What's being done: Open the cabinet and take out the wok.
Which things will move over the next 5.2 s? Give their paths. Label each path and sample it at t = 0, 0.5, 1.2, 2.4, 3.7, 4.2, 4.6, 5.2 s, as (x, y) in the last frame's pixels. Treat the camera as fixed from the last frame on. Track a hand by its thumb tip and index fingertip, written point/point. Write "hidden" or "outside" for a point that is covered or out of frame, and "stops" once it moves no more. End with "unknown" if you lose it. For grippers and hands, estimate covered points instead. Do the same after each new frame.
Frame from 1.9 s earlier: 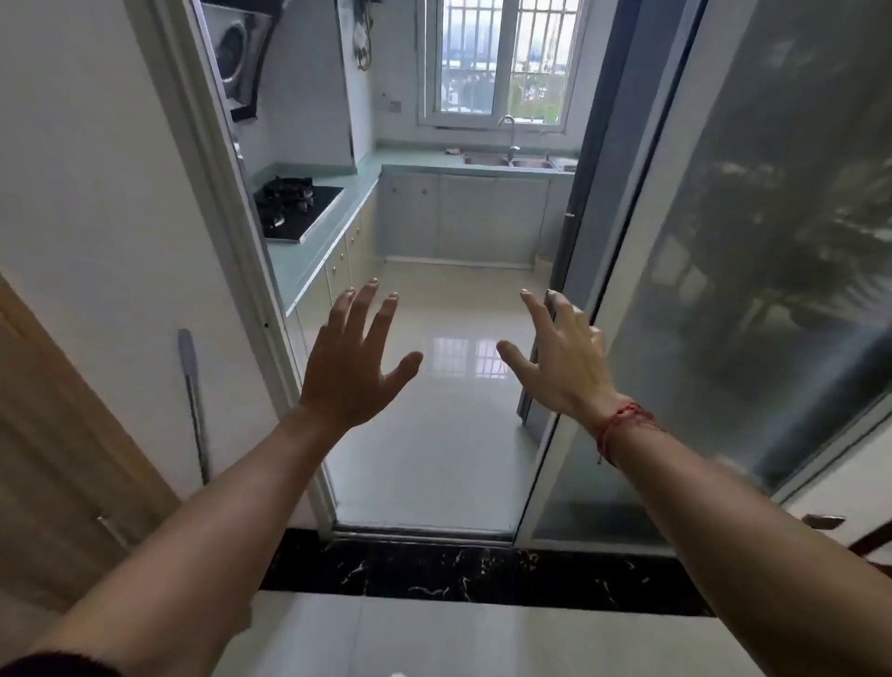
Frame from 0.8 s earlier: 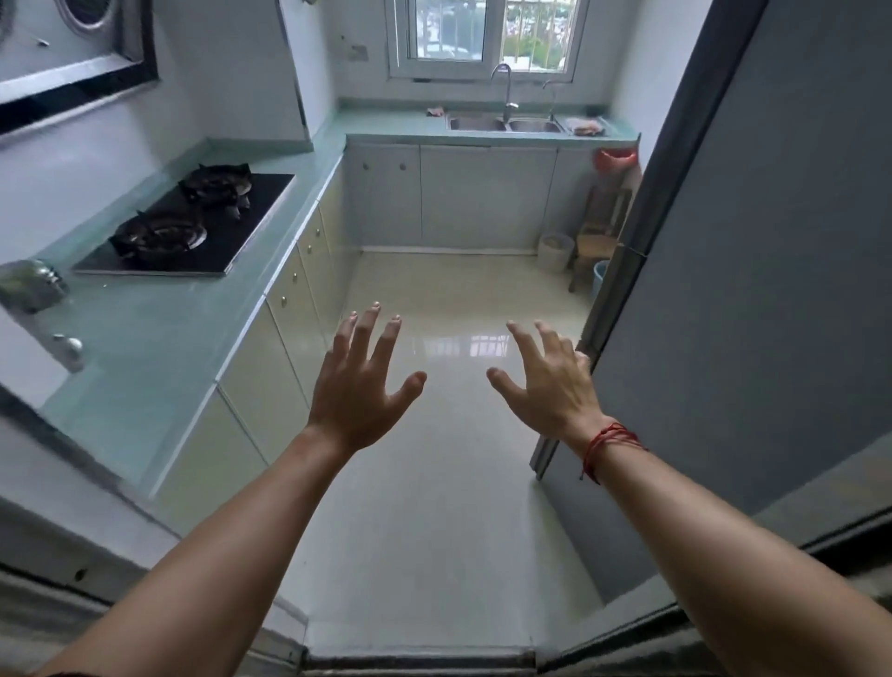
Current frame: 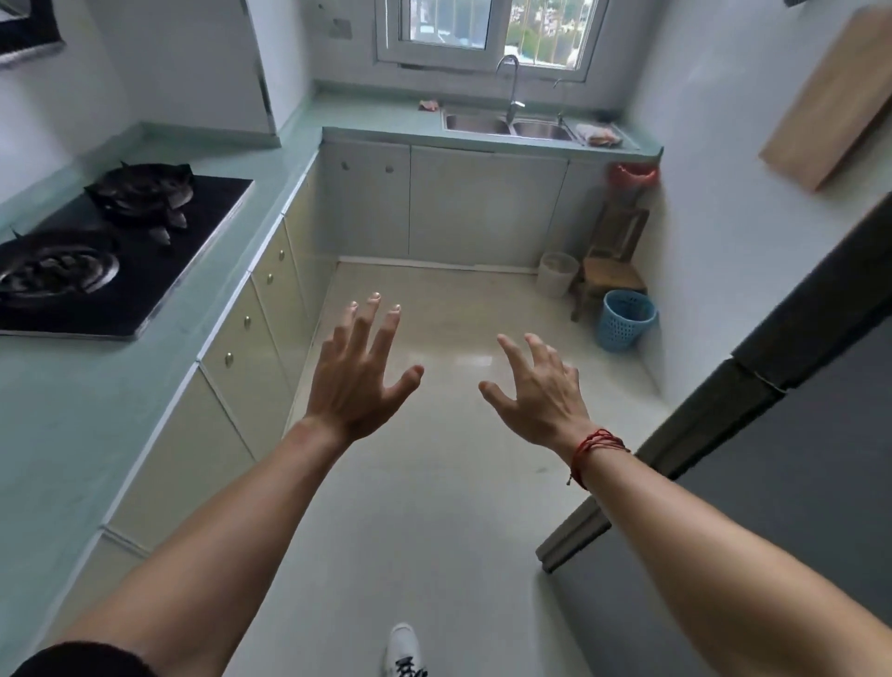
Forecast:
pale green cabinet door: (188, 461) (188, 461) (188, 461) (188, 461) (248, 457) (287, 437) (303, 411) (269, 441)
left hand: (417, 368)/(393, 317) (371, 287)/(353, 255) (257, 273)/(218, 273) (157, 475)/(97, 468) (151, 453)/(97, 466) (166, 447)/(102, 458) (165, 444)/(102, 456) (180, 452)/(121, 465)
right hand: (485, 381)/(504, 335) (419, 284)/(433, 253) (282, 256)/(269, 231) (165, 442)/(167, 436) (239, 428)/(226, 427) (292, 391)/(274, 392) (308, 352)/(290, 359) (288, 374)/(275, 351)

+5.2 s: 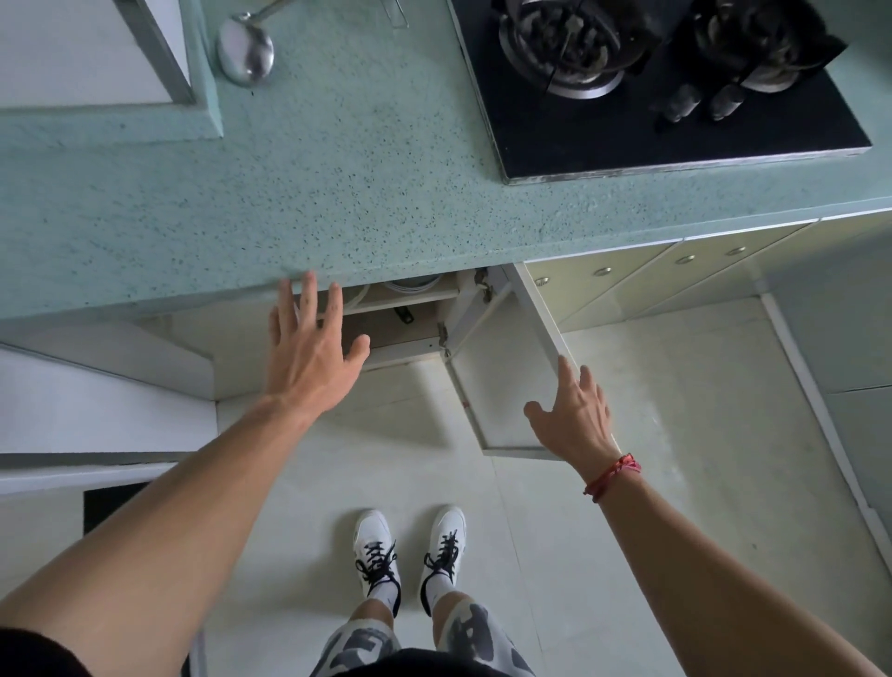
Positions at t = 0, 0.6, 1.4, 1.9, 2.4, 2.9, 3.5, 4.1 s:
black wok with long handle: (403, 313) (403, 313) (403, 313) (374, 334) (381, 352) (383, 350) (383, 353) (392, 367)
left hand: (365, 337)/(331, 284) (370, 380)/(357, 360) (382, 333)/(374, 309) (367, 326)/(354, 307) (383, 332)/(379, 337) (393, 351)/(393, 352) (400, 353)/(401, 356) (411, 383)/(410, 384)
right hand: (526, 407)/(559, 364) (439, 389)/(444, 351) (396, 333)/(405, 304) (387, 324)/(390, 319) (395, 363)/(395, 355) (388, 360)/(383, 356) (396, 362)/(393, 366) (405, 388)/(403, 394)

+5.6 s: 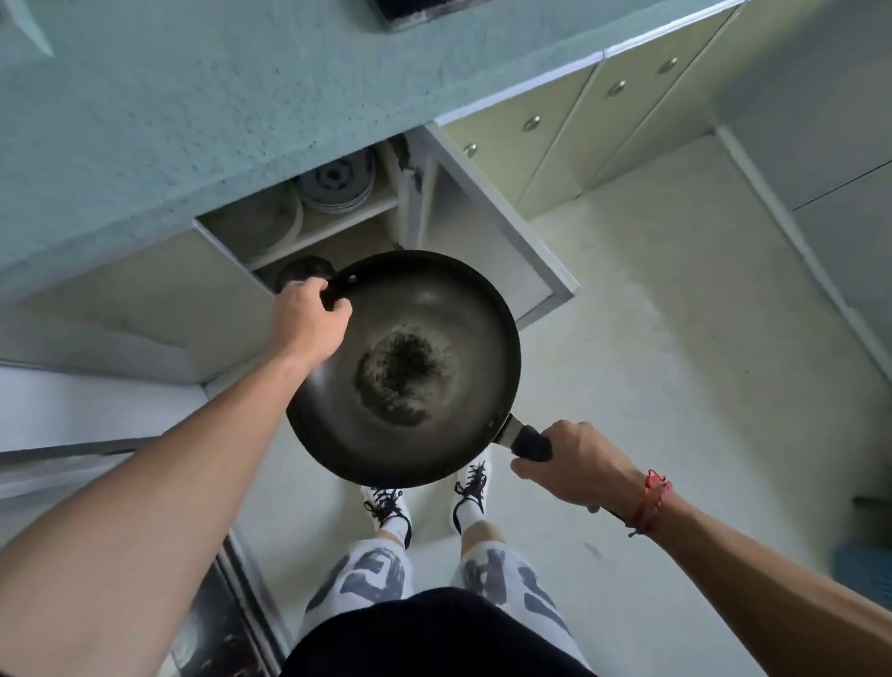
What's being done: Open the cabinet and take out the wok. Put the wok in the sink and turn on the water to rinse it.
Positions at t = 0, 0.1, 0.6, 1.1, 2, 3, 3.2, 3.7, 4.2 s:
pale green cabinet door: (488, 237) (488, 237) (488, 237) (488, 237) (424, 245) (441, 255) (435, 256) (407, 258) (357, 263)
black wok with long handle: (404, 370) (419, 376) (570, 353) (749, 264) (797, 183) (676, 109) (639, 92) (527, 60) (465, 39)
left hand: (341, 295)/(323, 281) (340, 281)/(312, 259) (505, 165)/(454, 159) (770, 38)/(719, 12) (574, 250)/(519, 189) (522, 311)/(500, 307) (487, 327)/(473, 333) (373, 333)/(354, 345) (264, 271)/(252, 287)
right hand: (521, 461)/(554, 476) (555, 476)/(585, 492) (716, 520)/(745, 542) (805, 482)/(831, 521) (747, 355)/(770, 389) (628, 305)/(648, 334) (592, 295)/(613, 326) (507, 277)/(532, 304) (467, 262)/(486, 290)

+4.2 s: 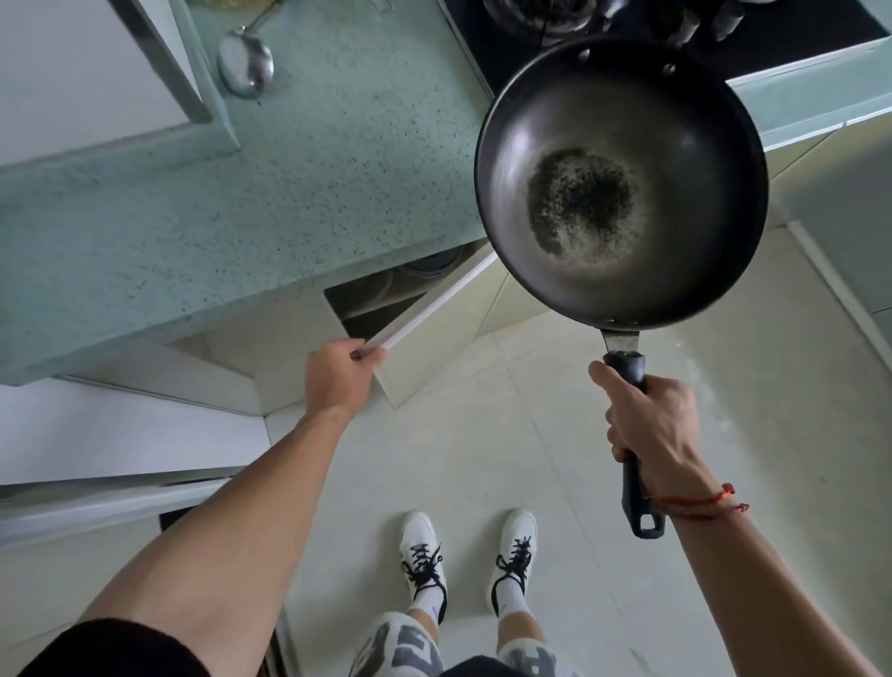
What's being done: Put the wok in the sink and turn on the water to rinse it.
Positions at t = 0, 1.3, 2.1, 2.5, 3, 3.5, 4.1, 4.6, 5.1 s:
pale green cabinet door: (435, 328) (434, 311) (480, 317) (480, 317) (480, 317) hidden hidden hidden hidden
black wok with long handle: (620, 184) (673, 181) outside outside outside outside outside outside outside
left hand: (381, 346)/(365, 357) (356, 297)/(357, 320) outside outside outside outside outside outside outside
right hand: (592, 372)/(610, 402) (650, 380)/(676, 419) outside outside outside outside outside outside outside

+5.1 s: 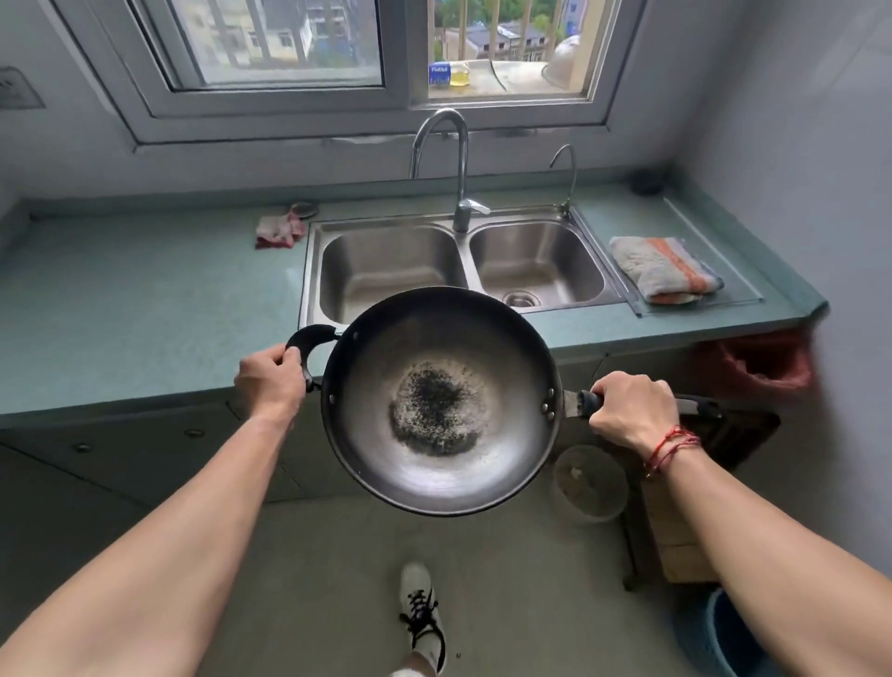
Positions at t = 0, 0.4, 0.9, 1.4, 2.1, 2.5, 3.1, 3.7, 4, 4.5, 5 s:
black wok with long handle: (440, 401) (434, 317) (429, 283) (413, 283) (396, 278) (388, 280) stops
left hand: (290, 354)/(308, 367) (316, 271)/(330, 286) (326, 243)/(332, 258) (321, 241)/(325, 251) (320, 228)/(322, 237) (320, 224)/(318, 224) (322, 223)/(320, 223) (324, 225)/(319, 224) (324, 227)/(318, 227) (283, 218)/(276, 225) (281, 223)/(262, 229)
right hand: (597, 405)/(595, 406) (560, 312)/(558, 313) (534, 264)/(532, 267) (509, 266)/(509, 268) (464, 280)/(474, 271) (446, 290)/(458, 281) (445, 297)/(456, 291) (444, 282)/(452, 281) (426, 250)/(429, 256) (390, 246)/(392, 252) (417, 254)/(420, 256)

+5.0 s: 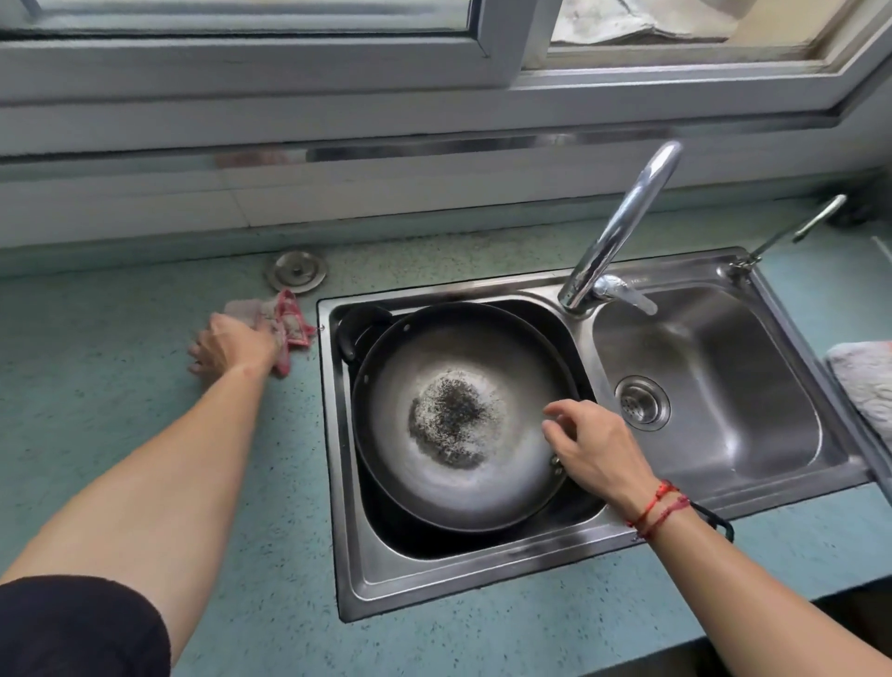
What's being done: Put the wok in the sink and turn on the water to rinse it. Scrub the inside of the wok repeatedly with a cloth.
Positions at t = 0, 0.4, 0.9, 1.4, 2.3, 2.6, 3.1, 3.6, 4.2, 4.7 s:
pink and white dishcloth: (270, 328) (287, 343) (325, 362) (400, 400) (408, 415) (410, 413) (417, 411) (472, 417) (490, 430) (503, 445)
left hand: (265, 321)/(230, 330) (283, 336)/(250, 329) (331, 364)/(304, 357) (400, 399)/(385, 397) (411, 414)/(393, 406) (412, 413)/(393, 403) (419, 411)/(396, 398) (457, 394)/(443, 393) (437, 383)/(426, 375) (357, 329)/(339, 327)
right hand: (546, 422)/(543, 411) (550, 407)/(547, 396) (611, 361)/(611, 353) (647, 306)/(653, 303) (646, 303)/(642, 317) (647, 302)/(640, 316) (637, 303)/(634, 316) (526, 388)/(525, 406) (493, 434)/(485, 410) (507, 444)/(491, 427)

